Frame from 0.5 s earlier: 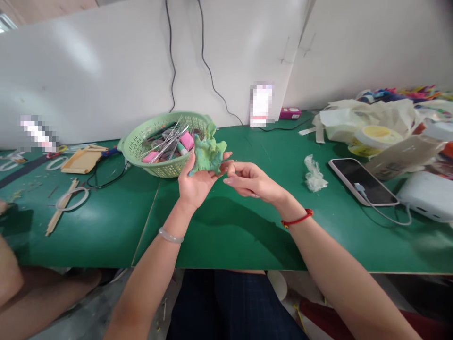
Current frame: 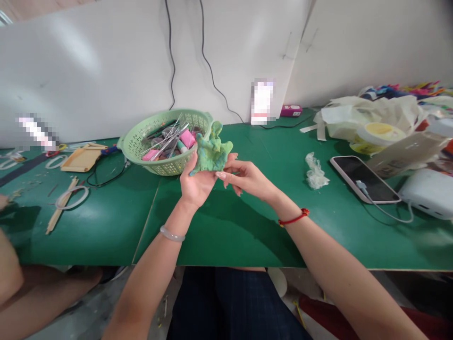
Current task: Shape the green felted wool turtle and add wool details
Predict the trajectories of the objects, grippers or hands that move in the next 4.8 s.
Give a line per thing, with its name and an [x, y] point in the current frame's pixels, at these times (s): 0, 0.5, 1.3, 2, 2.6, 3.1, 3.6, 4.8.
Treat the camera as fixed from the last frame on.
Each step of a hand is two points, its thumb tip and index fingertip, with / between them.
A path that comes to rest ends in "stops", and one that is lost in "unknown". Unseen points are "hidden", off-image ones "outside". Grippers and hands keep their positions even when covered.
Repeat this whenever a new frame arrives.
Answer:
green felted wool turtle: [211, 154] [213, 155] [214, 155] [225, 164] stops
left hand: [196, 146]/[223, 148] [197, 146]/[220, 141] [222, 157]/[213, 143] [216, 152]/[221, 155] [223, 158]/[224, 159] [226, 158]/[228, 160] [218, 161]/[218, 163] [221, 160]/[221, 162]
right hand: [213, 179]/[220, 179] [218, 169]/[228, 186] [230, 153]/[230, 165] [232, 150]/[249, 171] [230, 154]/[241, 173] [230, 154]/[236, 172] [231, 151]/[242, 172] [228, 154]/[238, 172]

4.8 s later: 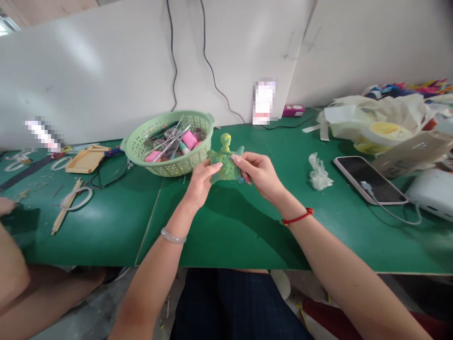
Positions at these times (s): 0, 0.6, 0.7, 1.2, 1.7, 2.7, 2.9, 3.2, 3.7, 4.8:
green felted wool turtle: [226, 165] [225, 166] [227, 165] [230, 159] [220, 155] [233, 162] [233, 163] [233, 163] [230, 162] [233, 165]
left hand: [223, 161]/[223, 162] [222, 163]/[225, 159] [223, 159]/[227, 158] [226, 158]/[222, 149] [228, 160]/[221, 150] [232, 166]/[235, 181] [233, 167]/[235, 181] [232, 170]/[237, 179] [223, 159]/[239, 165] [233, 172]/[241, 156]
right hand: [231, 154]/[241, 172] [229, 156]/[241, 173] [231, 154]/[242, 172] [238, 148]/[246, 167] [238, 150]/[238, 165] [231, 187]/[241, 179] [230, 188]/[241, 180] [230, 188]/[240, 181] [229, 183]/[241, 178] [227, 187]/[244, 183]

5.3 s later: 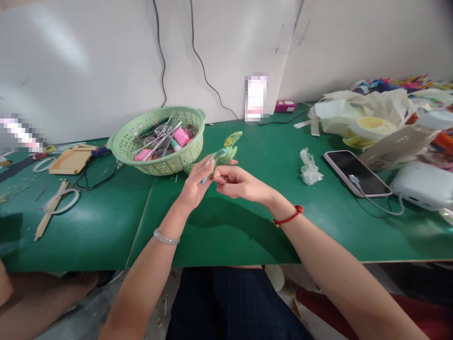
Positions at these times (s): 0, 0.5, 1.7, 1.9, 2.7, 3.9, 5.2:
green felted wool turtle: [220, 158] [224, 165] [224, 165] [206, 152] [219, 162] [224, 159] [217, 172]
left hand: [213, 157]/[228, 161] [226, 173]/[234, 156] [227, 168]/[229, 151] [220, 160]/[205, 138] [207, 151]/[216, 151] [215, 157]/[220, 164] [200, 143]/[210, 152]
right hand: [219, 190]/[230, 183] [218, 188]/[229, 188] [219, 181]/[226, 189] [208, 183]/[216, 177] [225, 146]/[233, 162] [231, 142]/[228, 155] [224, 149]/[232, 165]

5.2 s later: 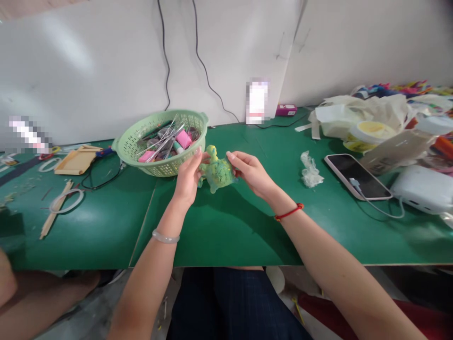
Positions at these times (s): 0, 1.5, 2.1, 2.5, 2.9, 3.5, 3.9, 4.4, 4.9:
green felted wool turtle: [219, 173] [238, 188] [240, 189] [226, 163] [227, 168] [228, 169] [225, 165] stops
left hand: [203, 145]/[212, 154] [224, 161]/[219, 178] [236, 174]/[235, 183] [224, 162]/[225, 165] [223, 159]/[223, 164] [224, 161]/[222, 169] [220, 158]/[218, 164] stops
right hand: [226, 151]/[233, 167] [224, 168]/[230, 178] [225, 158]/[228, 171] [239, 138]/[235, 155] [229, 151]/[227, 164] [228, 150]/[226, 161] [232, 149]/[231, 156] stops

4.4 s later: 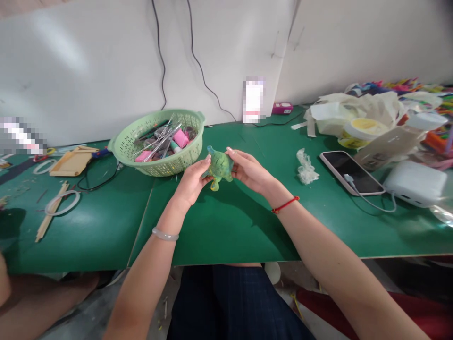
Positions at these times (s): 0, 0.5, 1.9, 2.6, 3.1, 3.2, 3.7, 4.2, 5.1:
right hand: [227, 147]/[225, 158] [228, 148]/[226, 155] [222, 158]/[223, 153] [220, 160]/[222, 152] [219, 162]/[221, 152] [219, 162]/[221, 152] [220, 164]/[221, 152] [219, 166]/[219, 151] [223, 153]/[223, 153]

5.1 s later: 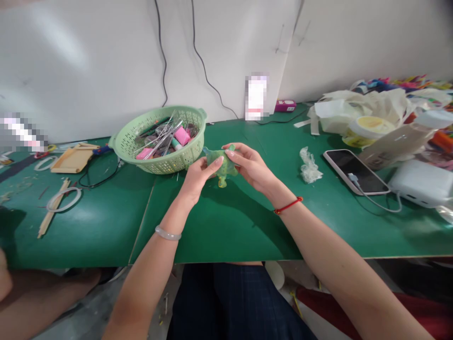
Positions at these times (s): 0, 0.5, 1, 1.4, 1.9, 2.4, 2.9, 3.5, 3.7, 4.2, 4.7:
left hand: [223, 156]/[222, 158] [223, 156]/[218, 155] [219, 153]/[219, 157] [218, 152]/[219, 159] [216, 150]/[219, 156] [214, 149]/[218, 157] [215, 150]/[217, 159] [215, 150]/[217, 159] [214, 150]/[217, 158] [212, 148]/[213, 156] [211, 148]/[214, 156]
right hand: [226, 151]/[225, 150] [222, 151]/[225, 159] [223, 151]/[226, 161] [219, 156]/[222, 161] [225, 149]/[224, 161] [229, 146]/[223, 157] [231, 146]/[228, 152] [230, 144]/[229, 153] [230, 144]/[228, 152] [230, 145]/[222, 156] [231, 144]/[223, 155]

